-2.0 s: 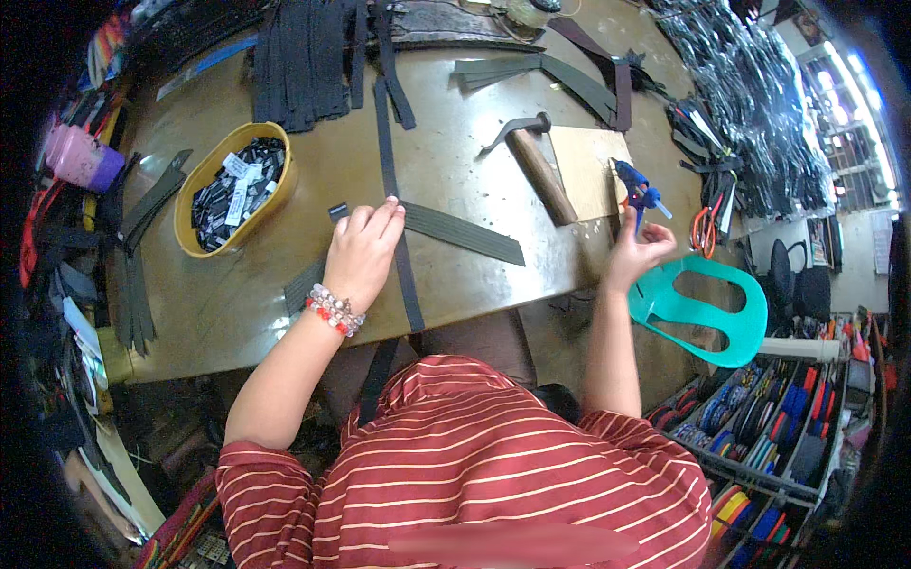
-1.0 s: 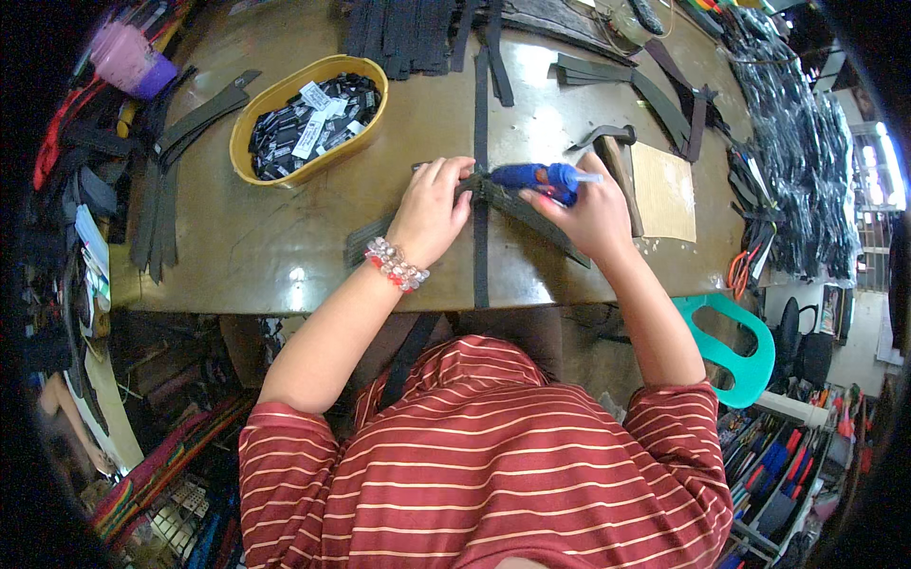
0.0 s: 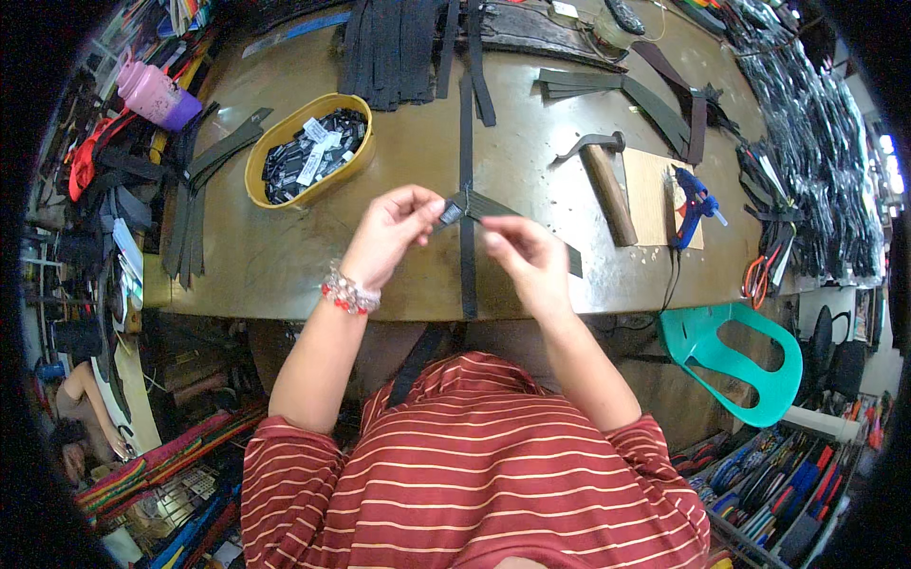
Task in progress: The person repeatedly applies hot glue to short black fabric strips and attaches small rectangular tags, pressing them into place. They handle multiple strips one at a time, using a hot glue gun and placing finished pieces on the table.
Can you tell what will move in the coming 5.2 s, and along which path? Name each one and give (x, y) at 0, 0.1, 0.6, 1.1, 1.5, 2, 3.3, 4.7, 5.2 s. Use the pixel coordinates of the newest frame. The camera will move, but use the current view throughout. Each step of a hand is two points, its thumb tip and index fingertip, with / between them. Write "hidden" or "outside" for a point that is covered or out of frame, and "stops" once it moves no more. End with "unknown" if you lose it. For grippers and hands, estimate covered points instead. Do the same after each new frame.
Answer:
wooden-handled hammer: (605, 186) (605, 186) (605, 186) (605, 186) (605, 186) (605, 186) (607, 175) (617, 206) (617, 206)
olive V-shaped strap: (471, 203) (471, 203) (471, 203) (469, 204) (465, 219) (472, 218) (496, 240) (480, 220) (476, 226)
narrow black fabric strip: (467, 192) (467, 192) (467, 192) (467, 192) (466, 194) (474, 174) (526, 196) (479, 171) (469, 237)
left hand: (441, 205)/(443, 210) (451, 224)/(455, 228) (448, 206)/(447, 200) (457, 203)/(444, 176) (483, 303)/(486, 287) (440, 248)/(462, 229) (506, 332)/(521, 268) (468, 214)/(462, 201) (459, 217)/(475, 211)
right hand: (489, 240)/(490, 232) (471, 231)/(473, 222) (504, 233)/(510, 233) (510, 226)/(517, 227) (492, 277)/(478, 252) (476, 192)/(490, 193) (614, 217)/(618, 170) (469, 145)/(495, 144) (494, 230)/(491, 211)

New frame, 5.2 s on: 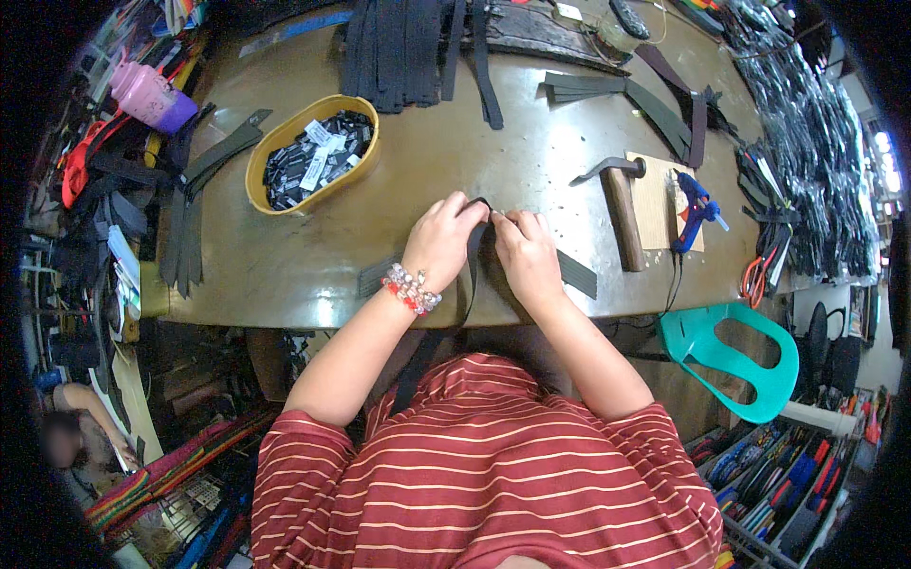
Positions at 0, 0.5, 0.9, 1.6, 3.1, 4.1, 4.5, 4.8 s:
blue hot glue gun: (695, 206) (695, 206) (695, 206) (695, 206) (704, 172) (653, 180) (694, 208) (694, 208)
narrow black fabric strip: (475, 242) (480, 258) (486, 224) (482, 241) stops
small white printed label: hidden hidden hidden (379, 164) (460, 223) (444, 213) (480, 249) (496, 276)
left hand: (466, 222)/(481, 216) (469, 260)/(482, 255) (309, 163)/(293, 156) (355, 169)/(356, 170) (443, 220)/(444, 218) (428, 216)/(433, 211) (467, 244)/(470, 242) (489, 270)/(488, 269)
right hand: (500, 234)/(497, 216) (509, 241)/(495, 215) (507, 241)/(494, 216) (479, 237)/(476, 215) (694, 178)/(708, 186) (638, 193)/(650, 184) (639, 243)/(669, 236) (497, 274)/(504, 273)

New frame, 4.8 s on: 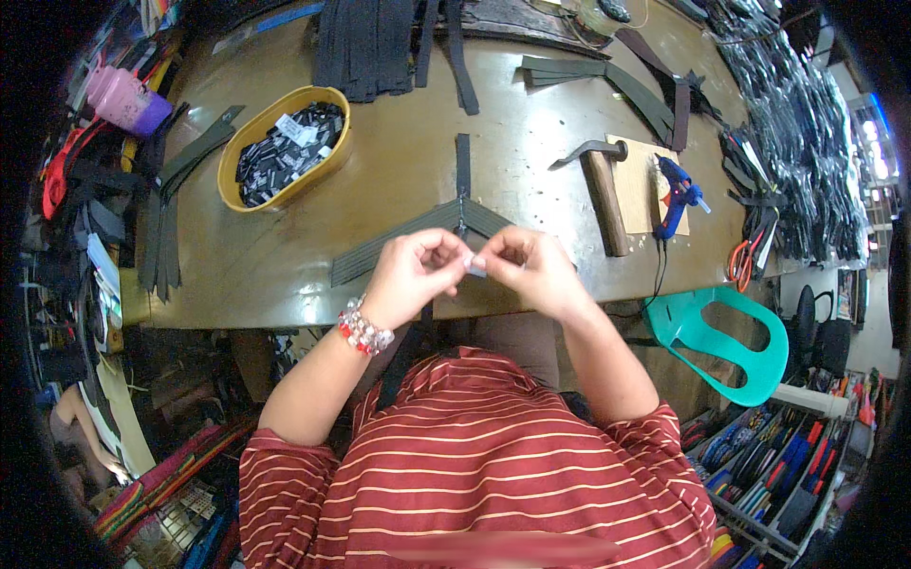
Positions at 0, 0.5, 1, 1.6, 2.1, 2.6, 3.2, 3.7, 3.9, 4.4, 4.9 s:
wooden-handled hammer: (604, 196) (604, 196) (604, 196) (604, 196) (522, 268) (570, 180) (601, 175) (594, 171) (592, 162) (600, 165) (600, 165)
olive V-shaped strap: (463, 212) (466, 216) (466, 217) (464, 212) (477, 231) (482, 258) (165, 186) (166, 177) stops
narrow black fabric strip: (463, 228) (463, 228) (457, 234) (488, 163) (488, 163) (490, 191) hidden hidden hidden hidden hidden
small white printed label: (475, 265) (467, 210) (476, 215) (477, 213) (486, 236) (494, 258) hidden hidden hidden hidden hidden
narrow black fabric strip: hidden hidden hidden hidden hidden hidden hidden (427, 36) (431, 38) (470, 195) (448, 184)
left hand: (467, 259)/(466, 258) (439, 231)/(459, 213) (445, 224)/(464, 217) (441, 83)/(435, 49) (505, 318)/(503, 260) (502, 322)/(510, 290) (149, 212)/(158, 196) (470, 99)/(445, 91) (444, 62)/(439, 75) (469, 129)/(477, 139) (448, 228)/(453, 180)
right hand: (476, 263)/(484, 262) (474, 210)/(488, 209) (487, 251)/(479, 231) (510, 179)/(502, 145) (519, 289)/(517, 238) (572, 204)/(582, 164) (600, 196)/(613, 164) (592, 195)/(606, 165) (589, 180)/(603, 149) (488, 337)/(476, 328) (457, 326)/(455, 310)

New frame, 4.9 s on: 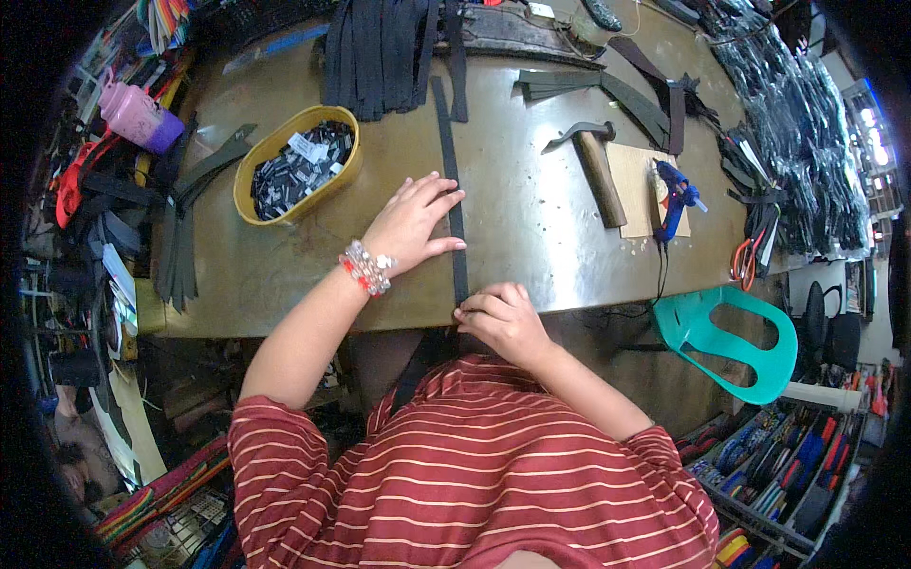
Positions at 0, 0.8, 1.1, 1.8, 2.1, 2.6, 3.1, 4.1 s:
blue hot glue gun: (675, 193) (680, 140) (515, 208) (686, 162) (685, 184) (685, 184) (685, 184) (680, 133)
olive V-shaped strap: (601, 78) (601, 78) (601, 78) (601, 78) (601, 78) (592, 49) (460, 204) (461, 212)
left hand: (455, 239)/(458, 193) (465, 244)/(457, 190) (473, 244)/(456, 171) (460, 242)/(439, 161) (448, 231)/(413, 152) (447, 209)/(426, 145) (432, 205)/(426, 204) (438, 222)/(454, 202)
right hand: (466, 333)/(464, 317) (672, 156)/(694, 157) (513, 232)/(534, 210) (675, 160)/(675, 167) (707, 175)/(734, 181) (593, 60)/(600, 49) (476, 203)/(478, 191) (670, 149)/(693, 148)

